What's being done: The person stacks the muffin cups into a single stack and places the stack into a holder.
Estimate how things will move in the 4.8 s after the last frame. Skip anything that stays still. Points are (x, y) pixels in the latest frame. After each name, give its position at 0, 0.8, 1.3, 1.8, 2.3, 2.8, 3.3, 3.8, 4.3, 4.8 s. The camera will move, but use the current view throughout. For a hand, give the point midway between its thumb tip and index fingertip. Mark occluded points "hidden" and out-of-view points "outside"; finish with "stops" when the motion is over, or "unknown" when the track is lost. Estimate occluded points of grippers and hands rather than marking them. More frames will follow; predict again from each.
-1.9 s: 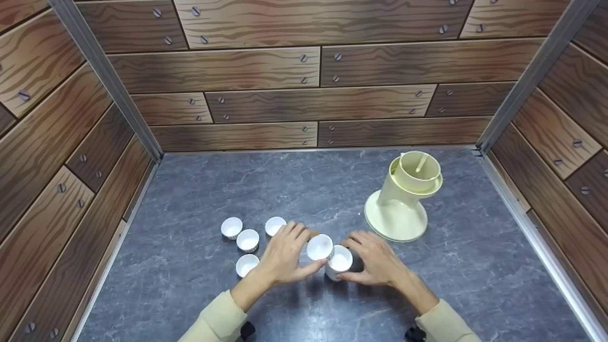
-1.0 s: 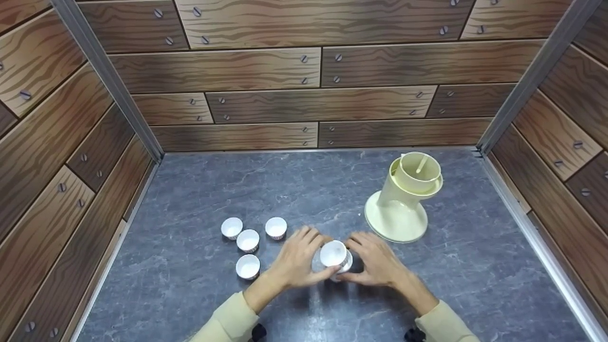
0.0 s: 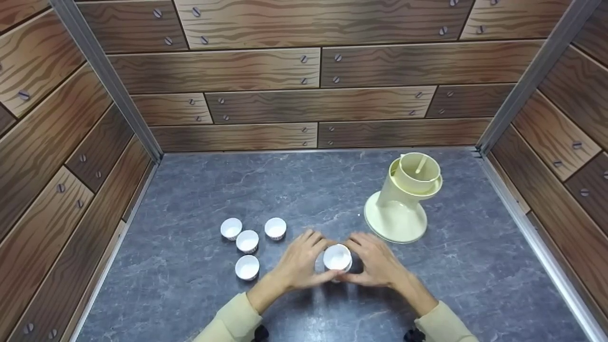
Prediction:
left hand: (348, 260) (350, 260) (350, 260) (350, 260) (350, 260) (344, 257) (331, 250) (313, 245) (302, 237) (295, 231)

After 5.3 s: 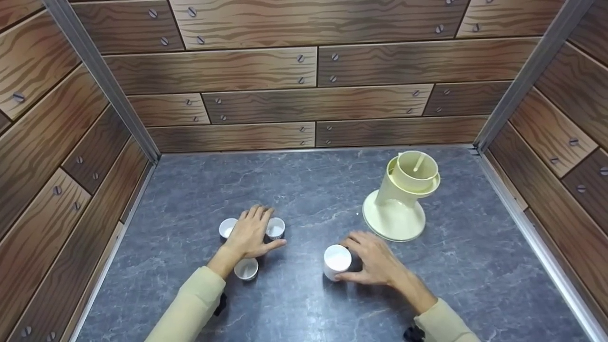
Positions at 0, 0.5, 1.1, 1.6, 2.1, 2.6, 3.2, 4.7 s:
white muffin cup: (275, 228) (275, 228) (275, 228) (275, 227) (275, 228) (276, 228) (281, 232) (306, 240)
left hand: (289, 227) (288, 226) (285, 227) (283, 231) (283, 231) (284, 232) (289, 235) (316, 242)

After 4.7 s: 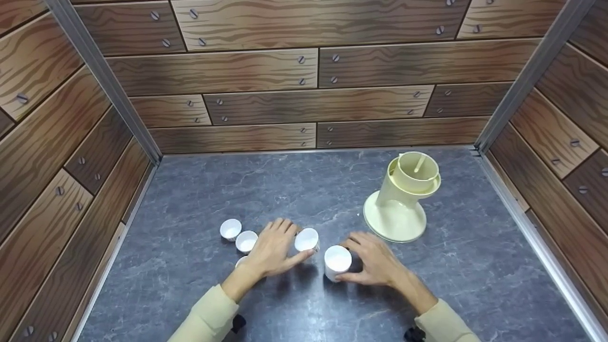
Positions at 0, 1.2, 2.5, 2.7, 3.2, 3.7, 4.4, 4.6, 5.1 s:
white muffin cup: (307, 240) (322, 243) (331, 250) (333, 251) (335, 252) stops
left hand: (316, 243) (332, 245) (340, 253) (341, 255) (344, 256) stops

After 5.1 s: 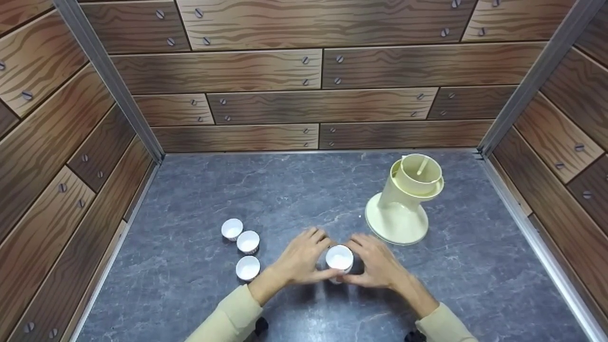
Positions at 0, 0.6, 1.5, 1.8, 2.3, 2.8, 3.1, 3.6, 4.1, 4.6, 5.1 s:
left hand: (348, 260) (348, 262) (347, 262) (344, 261) (334, 258) (320, 257) (312, 253) (299, 253) (282, 251) (270, 255) (262, 263)

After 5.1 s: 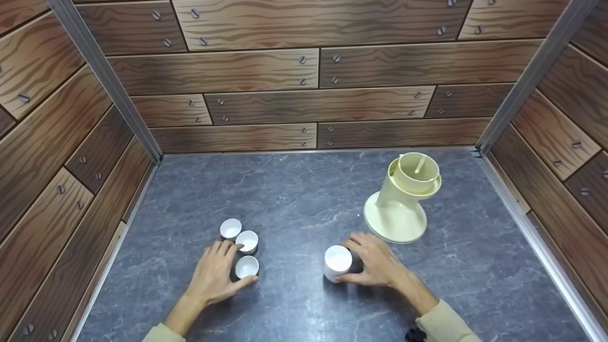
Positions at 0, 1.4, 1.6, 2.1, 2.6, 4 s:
white muffin cup: (247, 268) (247, 268) (247, 269) (250, 268) (258, 272) (290, 267)
left hand: (261, 263) (260, 269) (260, 270) (263, 270) (271, 272) (302, 270)

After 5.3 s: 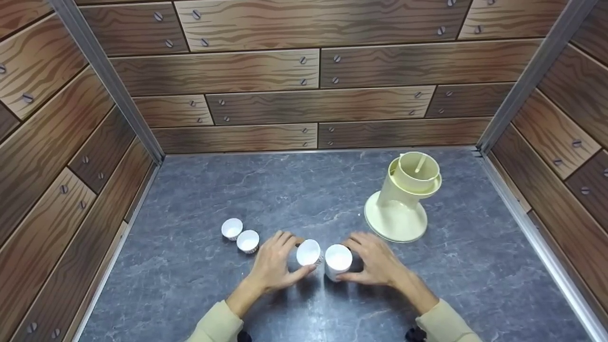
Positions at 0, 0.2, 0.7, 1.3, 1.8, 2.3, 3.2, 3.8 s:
white muffin cup: (309, 253) (311, 252) (319, 252) (328, 250) (335, 252) (338, 254) stops
left hand: (320, 255) (322, 254) (330, 254) (340, 254) (345, 256) (347, 257) stops

